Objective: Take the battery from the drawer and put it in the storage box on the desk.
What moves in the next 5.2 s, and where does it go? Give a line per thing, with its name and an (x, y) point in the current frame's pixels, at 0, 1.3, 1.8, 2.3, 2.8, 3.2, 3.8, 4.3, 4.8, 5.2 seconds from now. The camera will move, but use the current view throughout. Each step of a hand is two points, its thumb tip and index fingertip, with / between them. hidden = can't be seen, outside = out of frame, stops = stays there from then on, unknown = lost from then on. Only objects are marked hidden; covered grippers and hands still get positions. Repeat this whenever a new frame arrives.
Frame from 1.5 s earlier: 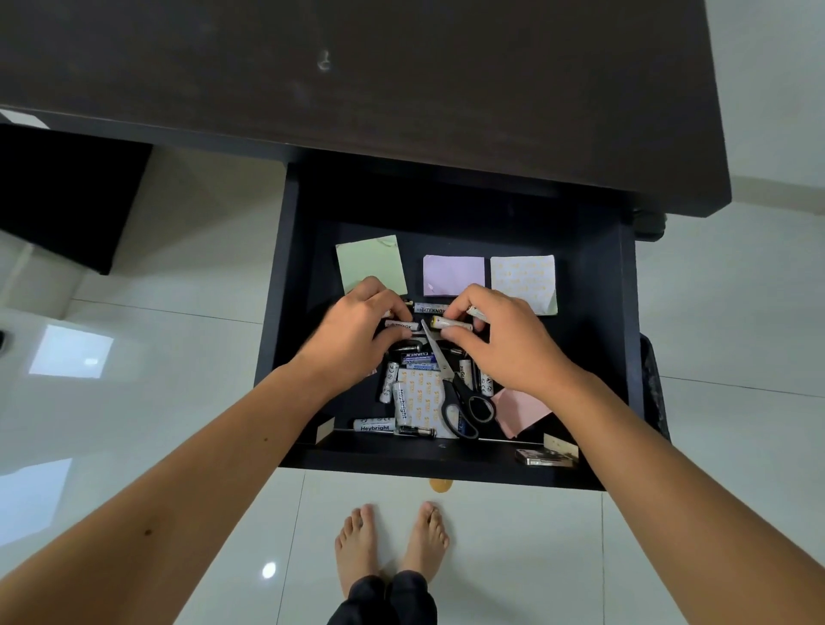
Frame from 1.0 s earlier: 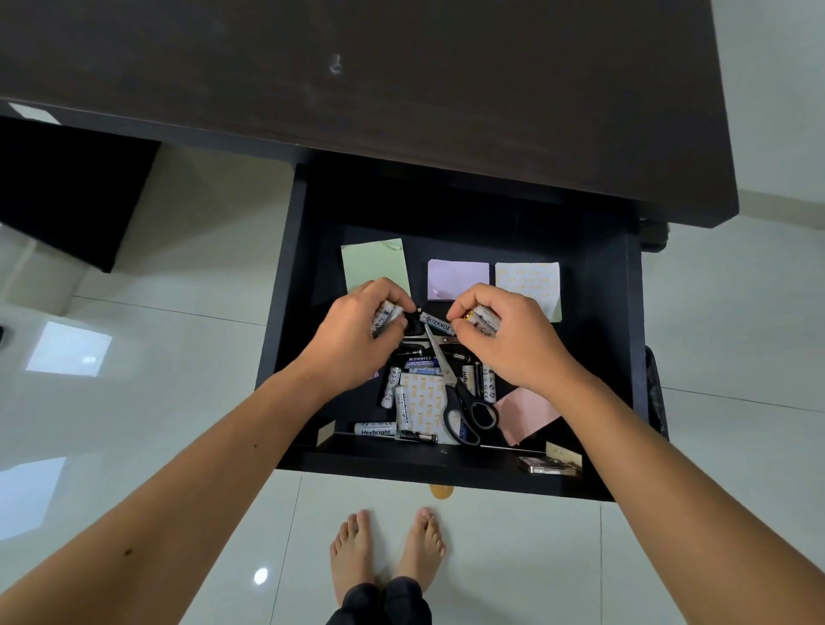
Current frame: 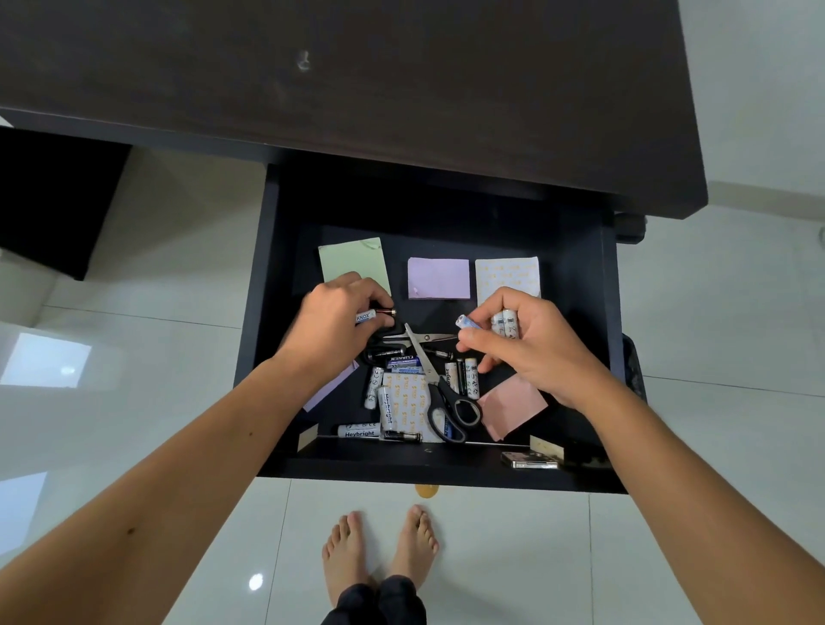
bunch of white, black and purple batteries: (373, 316) (375, 349) (373, 347) (374, 341) (377, 346) (395, 338) (388, 340) (376, 336) (377, 336) (368, 339)
bunch of mostly white batteries: (500, 325) (489, 351) (494, 348) (490, 358) (488, 347) (492, 343) (470, 343) (499, 351) (494, 352) (482, 348)
left hand: (388, 317)/(387, 304) (405, 376)/(401, 345) (405, 367)/(395, 358) (411, 358)/(389, 342) (402, 358)/(400, 348) (389, 335)/(390, 332) (389, 338)/(409, 334) (392, 333)/(411, 327) (404, 346)/(423, 327) (389, 349)/(405, 330)
right hand: (464, 335)/(472, 327) (469, 355)/(450, 339) (460, 371)/(463, 356) (455, 387)/(456, 359) (462, 363)/(456, 346) (474, 345)/(460, 347) (439, 355)/(445, 351) (475, 344)/(447, 333) (455, 383)/(473, 366) (459, 364)/(449, 342)

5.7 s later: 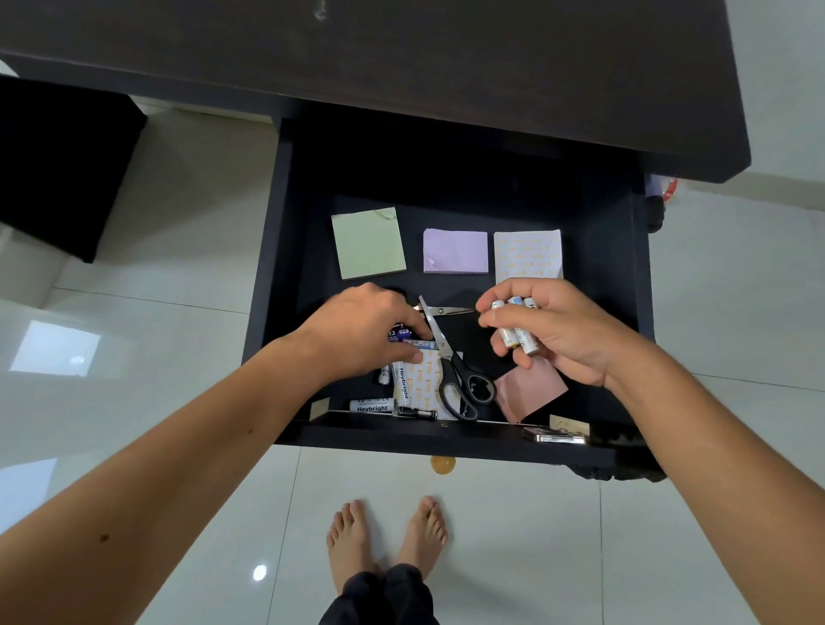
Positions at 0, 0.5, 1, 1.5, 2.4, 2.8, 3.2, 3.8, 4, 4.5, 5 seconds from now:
bunch of white, black and purple batteries: (400, 332) (392, 316) (361, 308) (371, 343) (382, 344) (377, 342) (374, 360) (376, 373) (376, 367) (376, 314) (379, 312)
bunch of mostly white batteries: (517, 323) (506, 324) (428, 365) (485, 349) (458, 365) (442, 376) (447, 371) (458, 346) (463, 339) (521, 319) (510, 370)
left hand: (424, 355)/(431, 333) (424, 338)/(420, 326) (396, 328)/(395, 319) (407, 375)/(386, 354) (402, 363)/(383, 370) (393, 362)/(377, 359) (402, 394)/(380, 375) (397, 406)/(394, 383) (399, 402)/(395, 384) (409, 318)/(413, 307) (421, 316)/(411, 322)
right hand: (486, 324)/(479, 318) (465, 347)/(468, 339) (408, 388)/(381, 371) (452, 383)/(460, 364) (428, 412)/(428, 391) (418, 405)/(422, 385) (426, 397)/(428, 386) (442, 369)/(423, 354) (444, 362)/(428, 345) (485, 332)/(476, 310) (487, 399)/(466, 392)

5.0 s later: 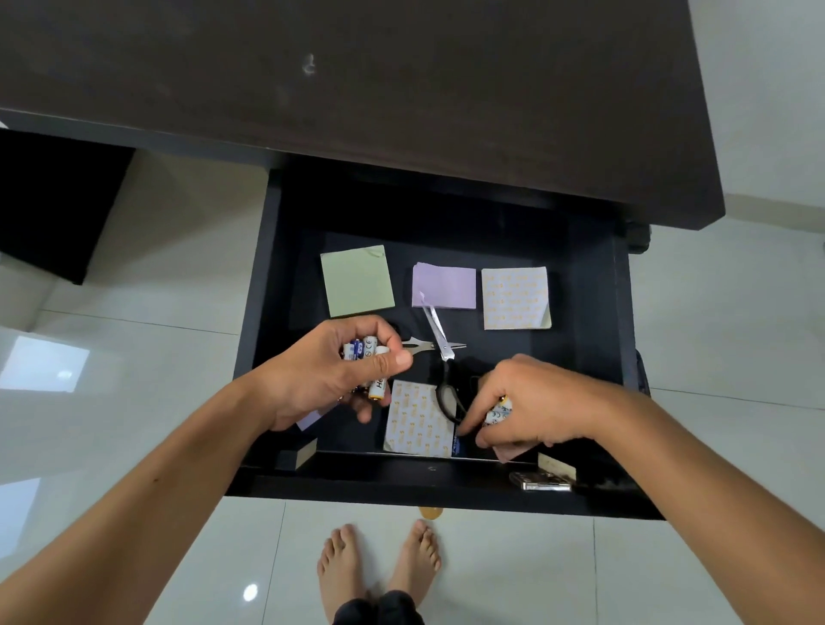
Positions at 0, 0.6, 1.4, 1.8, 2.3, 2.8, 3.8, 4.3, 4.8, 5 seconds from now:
bunch of white, black and purple batteries: (366, 357) (352, 336) (347, 339) (320, 325) (238, 261) (121, 120) outside outside stops
bunch of mostly white batteries: (498, 410) (494, 418) (531, 363) (522, 338) (490, 259) (370, 131) outside outside outside outside
left hand: (408, 361)/(398, 366) (391, 316)/(385, 329) (370, 318)/(391, 310) (335, 288)/(365, 288) (240, 202)/(281, 204) (86, 8)/(145, 38) outside outside outside outside
right hand: (475, 439)/(454, 431) (468, 441)/(453, 418) (487, 377)/(472, 356) (486, 331)/(469, 319) (445, 237)/(419, 218) (273, 76)/(278, 76) outside outside outside outside

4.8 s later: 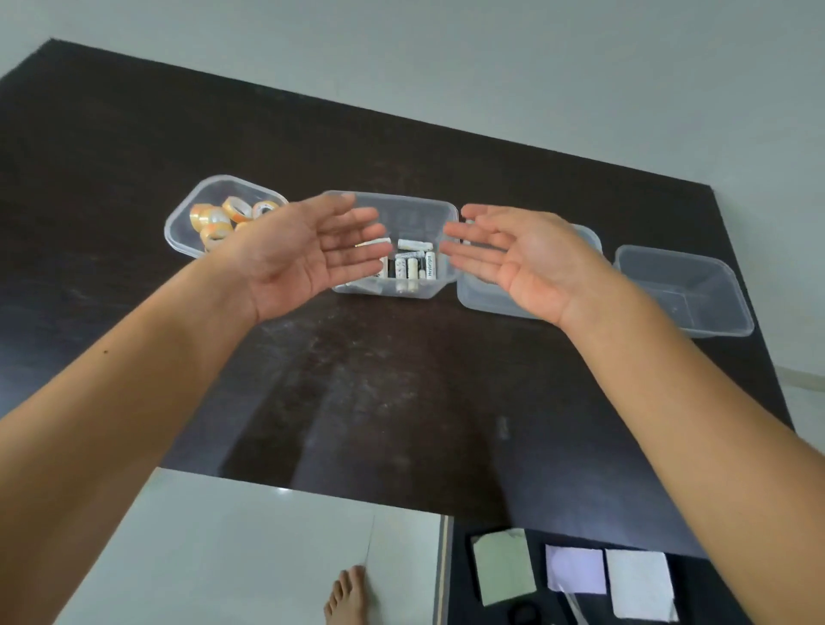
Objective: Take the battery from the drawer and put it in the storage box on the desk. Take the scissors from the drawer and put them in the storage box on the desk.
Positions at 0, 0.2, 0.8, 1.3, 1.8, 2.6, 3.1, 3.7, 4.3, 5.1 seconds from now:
large black and grey scissors: (576, 612) (576, 612) (576, 612) (576, 612) (579, 624) outside (622, 624) (664, 547) (668, 336) (544, 247)
small black scissors: (526, 616) (526, 616) (526, 616) (526, 616) (529, 617) (532, 612) (539, 623) (520, 525) (530, 251) (496, 284)
left hand: (357, 204)/(377, 224) (389, 232)/(413, 248) (560, 562)/(568, 547) outside/(543, 616) outside/(543, 609) outside/(551, 622) outside (540, 590)/(532, 534) (540, 245)/(538, 228) (484, 237)/(475, 223)
right hand: (474, 227)/(460, 219) (526, 258)/(506, 248) (666, 610)/(637, 596) outside outside outside outside outside/(736, 585) (754, 373)/(735, 335) (594, 249)/(591, 230)

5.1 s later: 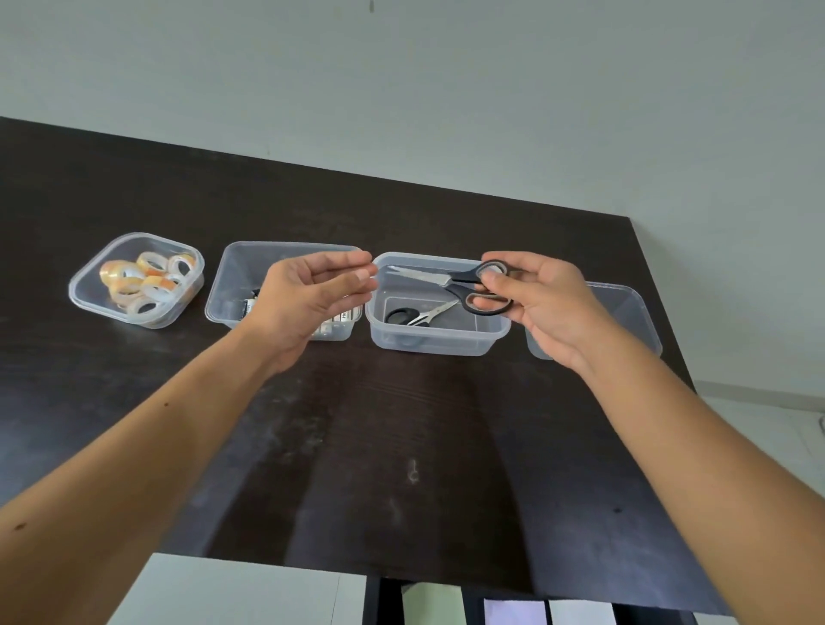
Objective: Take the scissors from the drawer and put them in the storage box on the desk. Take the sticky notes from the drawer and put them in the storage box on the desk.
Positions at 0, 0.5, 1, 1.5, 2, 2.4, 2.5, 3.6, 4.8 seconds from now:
large black and grey scissors: (455, 282) (439, 311) (439, 311) (439, 311) hidden hidden hidden hidden hidden
white patterned sticky note pad with curled corner: (583, 613) (583, 613) (583, 613) (583, 613) (583, 613) (583, 613) (583, 613) outside outside
left hand: (366, 277)/(366, 263) (364, 284)/(362, 268) (383, 369)/(383, 345) outside outside outside outside outside outside
right hand: (484, 282)/(483, 264) (483, 275)/(483, 262) (524, 376)/(518, 355) outside outside outside outside outside/(577, 622) outside

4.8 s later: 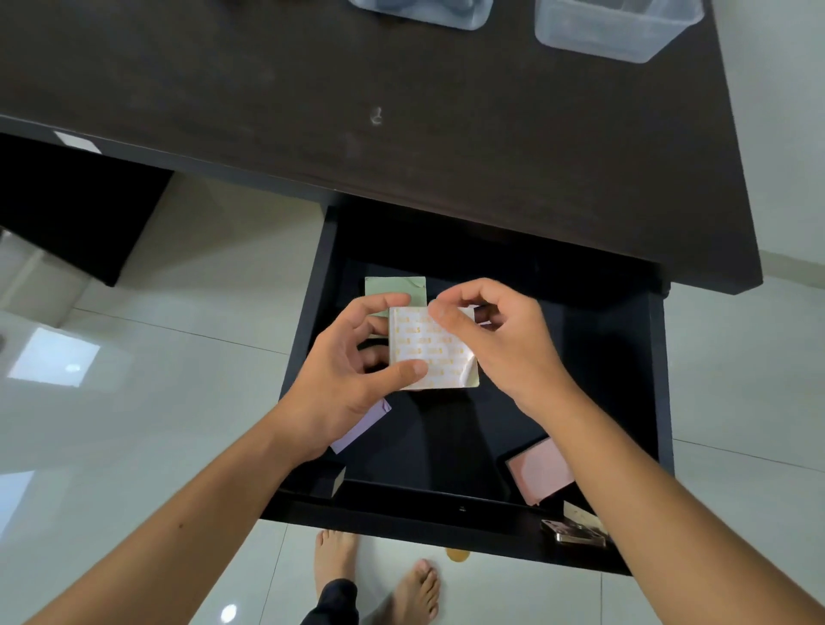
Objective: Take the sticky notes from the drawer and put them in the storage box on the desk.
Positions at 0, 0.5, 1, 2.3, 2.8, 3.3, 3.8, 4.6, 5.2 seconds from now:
white patterned sticky note pad: (431, 349) (380, 341) (369, 333) (427, 331) (425, 333) (432, 332) (426, 329) hidden hidden
white patterned sticky note pad with curled corner: (434, 347) (375, 340) (366, 333) (429, 334) (429, 337) (435, 336) (424, 332) hidden hidden
green sticky note pad: (396, 291) (396, 291) (421, 308) (433, 333) (433, 336) (438, 335) (429, 346) (310, 323) (331, 323)
purple sticky note pad: (476, 326) (476, 326) (476, 326) (476, 326) (476, 326) (523, 298) (428, 310) (299, 289) (319, 288)
thin purple sticky note pad: (362, 421) (362, 421) (362, 421) (362, 421) (362, 421) (362, 421) (362, 421) (353, 411) (391, 403)
left hand: (420, 370)/(408, 306) (352, 361)/(342, 293) (341, 358)/(331, 288) (417, 355)/(403, 287) (414, 355)/(402, 292) (422, 354)/(408, 288) (404, 346)/(393, 278) (281, 311)/(277, 263) (308, 310)/(298, 263)
right hand: (438, 302)/(441, 302) (408, 318)/(417, 268) (420, 316)/(423, 289) (476, 319)/(481, 289) (487, 357)/(496, 314) (551, 311)/(553, 284) (455, 309)/(452, 276) (373, 398)/(360, 363) (401, 408)/(403, 383)

